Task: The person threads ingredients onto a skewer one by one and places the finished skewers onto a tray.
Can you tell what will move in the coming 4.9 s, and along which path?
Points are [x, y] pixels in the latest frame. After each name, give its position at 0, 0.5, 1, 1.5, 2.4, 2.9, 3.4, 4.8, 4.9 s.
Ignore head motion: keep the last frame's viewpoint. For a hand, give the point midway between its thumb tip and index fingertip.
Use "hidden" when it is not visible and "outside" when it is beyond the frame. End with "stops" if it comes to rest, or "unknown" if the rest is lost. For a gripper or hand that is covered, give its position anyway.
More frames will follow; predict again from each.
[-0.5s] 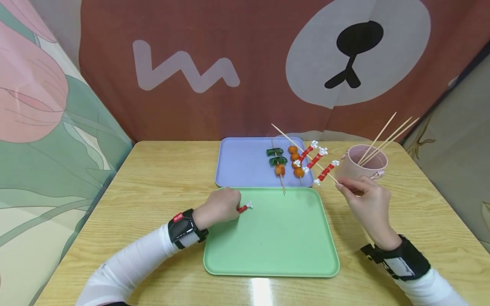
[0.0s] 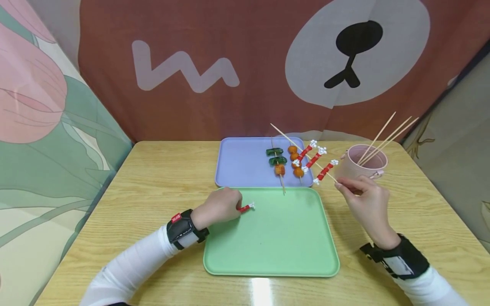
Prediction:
wooden skewer with red-and-white toy meat rolls: [309, 158] [304, 154] [302, 152] [289, 150] [272, 153] [269, 151] stops
red-and-white toy meat roll: [244, 208] [241, 197] [237, 171] [229, 147] [221, 119] [221, 116] [222, 115] [239, 126] [244, 128]
left hand: [238, 214] [238, 200] [235, 176] [228, 152] [219, 125] [220, 123] [221, 122] [238, 133] [242, 135]
right hand: [341, 183] [337, 181] [335, 179] [323, 176] [309, 178] [305, 176] [305, 176] [302, 179] [301, 180]

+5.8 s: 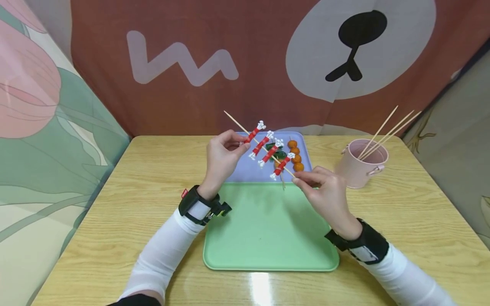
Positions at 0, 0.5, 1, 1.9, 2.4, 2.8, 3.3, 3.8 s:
wooden skewer with red-and-white toy meat rolls: [264, 148] [264, 149] [262, 149] [253, 148] [252, 155] [252, 159] stops
red-and-white toy meat roll: [253, 133] [254, 135] [256, 134] [249, 136] [250, 147] [249, 150] stops
left hand: [249, 142] [250, 143] [251, 137] [192, 147] [172, 155] [171, 156] [174, 156] [176, 157]
right hand: [298, 178] [292, 183] [281, 188] [260, 176] [259, 181] stops

